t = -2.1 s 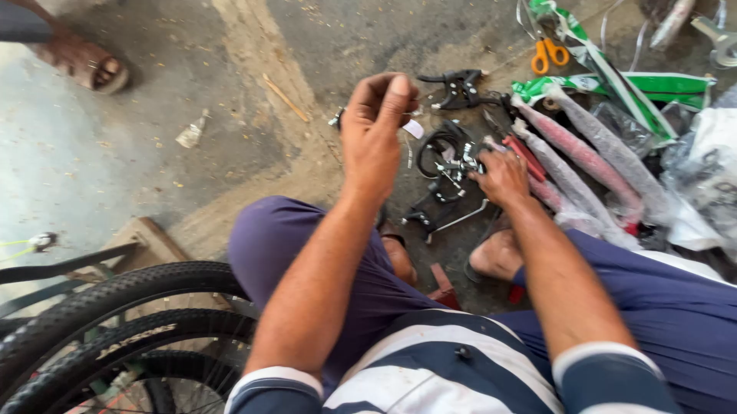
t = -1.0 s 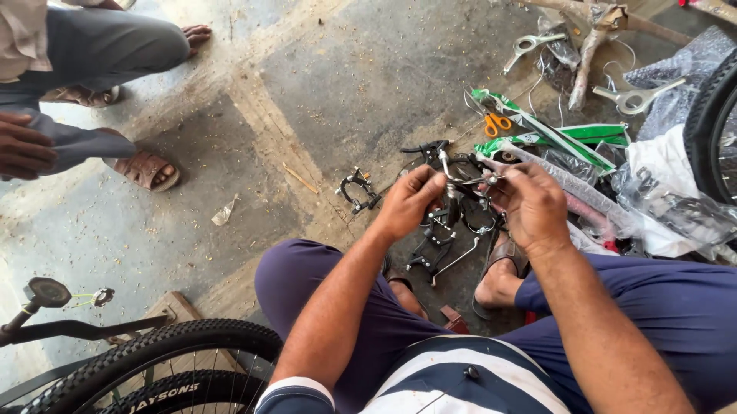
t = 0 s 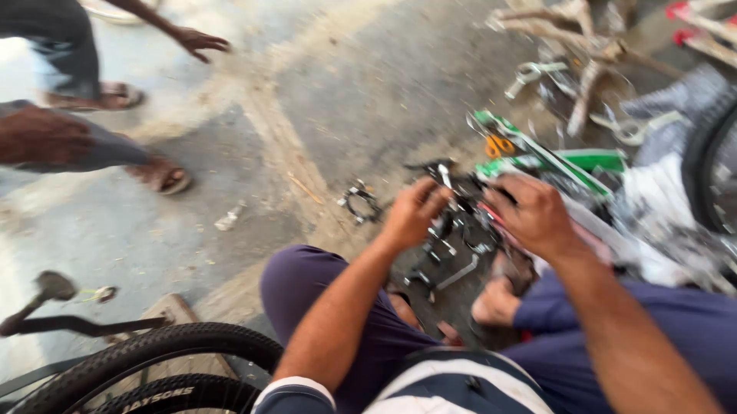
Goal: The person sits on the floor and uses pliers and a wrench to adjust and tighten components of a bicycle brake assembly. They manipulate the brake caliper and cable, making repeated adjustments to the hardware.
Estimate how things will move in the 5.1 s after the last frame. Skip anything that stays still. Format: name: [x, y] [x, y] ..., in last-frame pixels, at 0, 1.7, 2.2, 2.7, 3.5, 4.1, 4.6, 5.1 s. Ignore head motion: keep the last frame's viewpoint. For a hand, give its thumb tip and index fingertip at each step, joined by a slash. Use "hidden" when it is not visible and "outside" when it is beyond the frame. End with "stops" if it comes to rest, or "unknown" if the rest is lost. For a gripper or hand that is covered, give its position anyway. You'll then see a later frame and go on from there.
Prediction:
black brake caliper with silver bolt: [450, 190] [456, 178] [435, 177] [423, 162] [394, 157] [417, 164] [440, 187] [424, 220]
small pliers with light red handles: [491, 215] [491, 215] [491, 215] [491, 215] [485, 208] [492, 202] [547, 211] [499, 234]
left hand: [449, 191]/[442, 201] [462, 181]/[458, 176] [464, 185]/[466, 167] [414, 160]/[427, 160] [377, 166]/[386, 150] [411, 167]/[420, 155] [441, 187]/[445, 189] [449, 203]/[437, 207]

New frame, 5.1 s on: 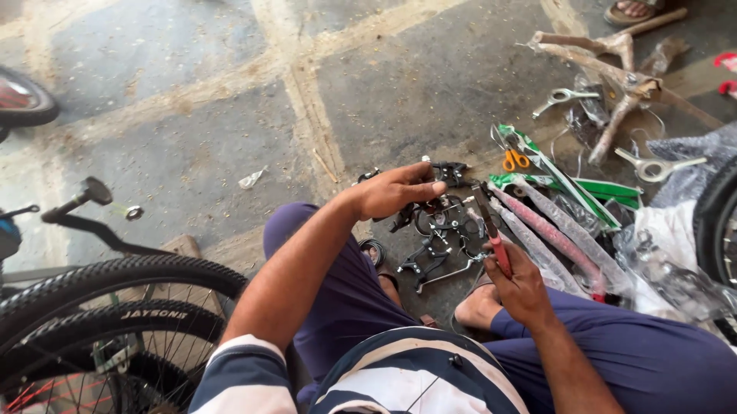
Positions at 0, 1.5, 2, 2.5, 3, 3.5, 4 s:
black brake caliper with silver bolt: [419, 200] [443, 210] [433, 192] [428, 198] [425, 204] [421, 198] [417, 196]
small pliers with light red handles: [493, 236] [486, 252] [474, 256] [476, 255] [470, 261] [457, 258] [462, 223]
left hand: [443, 186]/[435, 193] [444, 215]/[431, 209] [444, 198]/[430, 160] [437, 204]/[423, 190] [436, 210]/[423, 192] [432, 204]/[411, 185] [414, 182]/[396, 187]
right hand: [488, 261]/[489, 247] [477, 284]/[478, 262] [462, 284]/[463, 268] [466, 272]/[474, 264] [466, 281]/[471, 265] [452, 277]/[460, 274] [465, 236]/[479, 219]

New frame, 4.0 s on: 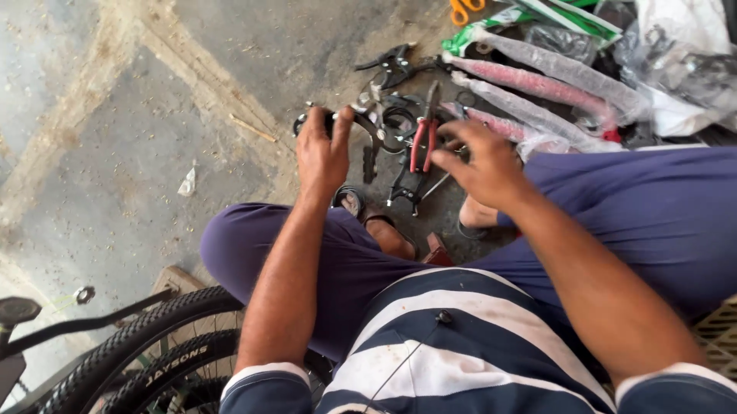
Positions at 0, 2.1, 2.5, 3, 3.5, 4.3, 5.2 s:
black brake caliper with silver bolt: [359, 127] [356, 146] [387, 105] [393, 115] [338, 123] [349, 143] [361, 160]
red adjustable wrench pliers with dark grips: hidden hidden [432, 91] [455, 97] [565, 81] [472, 124] [471, 150]
left hand: [347, 114]/[333, 126] [384, 136]/[386, 123] [436, 135]/[439, 112] [451, 134]/[445, 124] [382, 137]/[349, 97] [376, 164]/[378, 142] [385, 190]/[395, 168]
right hand: [431, 157]/[440, 126] outside [455, 157]/[451, 131] [473, 134]/[463, 116] [496, 165]/[483, 138] [496, 140]/[485, 80] [504, 155]/[484, 121]

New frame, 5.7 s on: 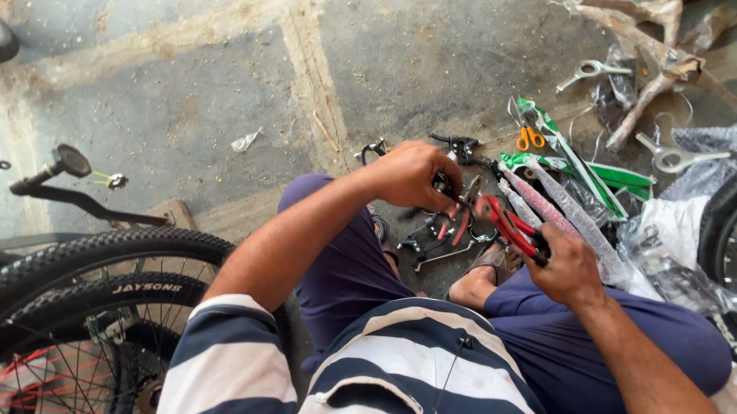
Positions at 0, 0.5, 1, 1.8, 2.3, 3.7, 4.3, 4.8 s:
black brake caliper with silver bolt: [443, 189] [439, 192] [438, 198] [442, 195] [480, 184] [483, 227] [448, 239] [447, 240]
red adjustable wrench pliers with dark grips: [510, 228] [510, 225] [509, 227] [500, 227] [517, 214] [526, 236] [526, 253] [522, 263]
left hand: [452, 213]/[455, 197] [445, 206]/[451, 191] [447, 219]/[456, 205] [446, 214]/[449, 195] [486, 203]/[480, 181] [474, 270]/[487, 207] [409, 246]/[472, 244] [401, 238]/[467, 251]
right hand: [516, 248]/[536, 240] [510, 257]/[520, 221] [515, 252]/[523, 211] [513, 261]/[524, 230] [512, 252]/[537, 224] [516, 276]/[541, 244] [540, 282]/[558, 225] [543, 283]/[550, 231]

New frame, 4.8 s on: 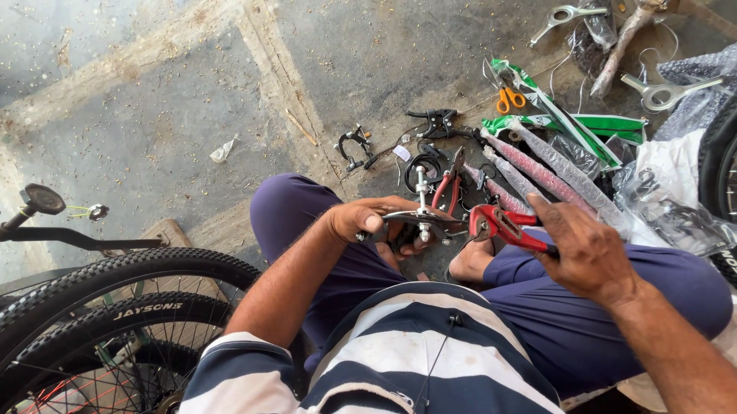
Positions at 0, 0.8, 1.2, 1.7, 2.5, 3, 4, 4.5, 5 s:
black brake caliper with silver bolt: [421, 220] [419, 214] [421, 228] [422, 225] [436, 200] [450, 213] [424, 209] [447, 193] [408, 157]
red adjustable wrench pliers with dark grips: [508, 230] [512, 218] [514, 235] [518, 235] [528, 207] [531, 192] [518, 217] [527, 187] [443, 204]
left hand: [371, 226]/[447, 228] [375, 216]/[433, 237] [380, 220]/[430, 256] [376, 226]/[441, 243] [402, 237]/[454, 198] [446, 265]/[461, 182] [384, 218]/[445, 211] [435, 235]/[462, 173] [374, 150]/[427, 153]
right hand: [533, 248]/[530, 193] [524, 244]/[533, 189] [541, 253]/[546, 188] [547, 242]/[556, 219] [541, 245]/[557, 215] [539, 233]/[559, 194] [540, 257]/[553, 222] [533, 234]/[548, 188] [429, 223]/[447, 218]

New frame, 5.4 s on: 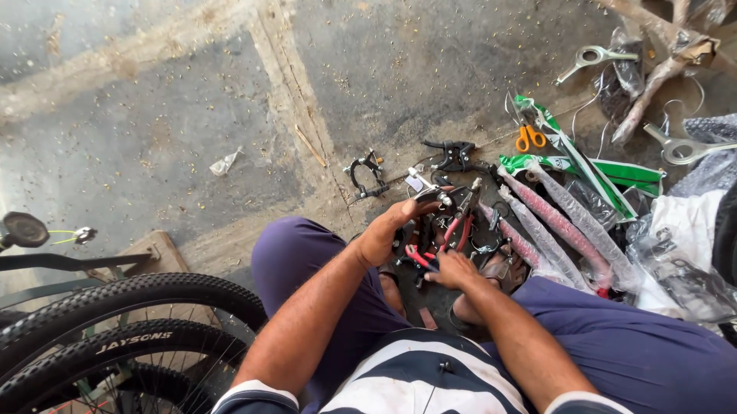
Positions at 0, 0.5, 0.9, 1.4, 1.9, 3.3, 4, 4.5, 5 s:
black brake caliper with silver bolt: [432, 198] [451, 209] [449, 209] [437, 193] [422, 176] [436, 251] [438, 272] [439, 279] [440, 289]
small pliers with light red handles: [463, 221] [463, 221] [463, 221] [463, 221] [467, 228] [467, 269] stops
red adjustable wrench pliers with dark grips: [424, 260] [424, 265] [424, 265] [424, 265] [424, 265] [529, 277] [541, 309] [536, 311] [531, 319]
left hand: [410, 202]/[446, 192] [438, 220]/[463, 204] [430, 219]/[463, 201] [423, 210]/[443, 185] [414, 197]/[430, 170] [404, 229]/[460, 260] [410, 237]/[456, 280] [409, 247]/[461, 295] [408, 254]/[454, 299]
right hand: [418, 269]/[433, 251] [490, 203]/[491, 191] [531, 194]/[521, 185] [468, 207]/[478, 211] [467, 218]/[487, 210] [538, 323]/[533, 283] [551, 345]/[542, 304] [551, 351]/[540, 312] [540, 358]/[555, 302]

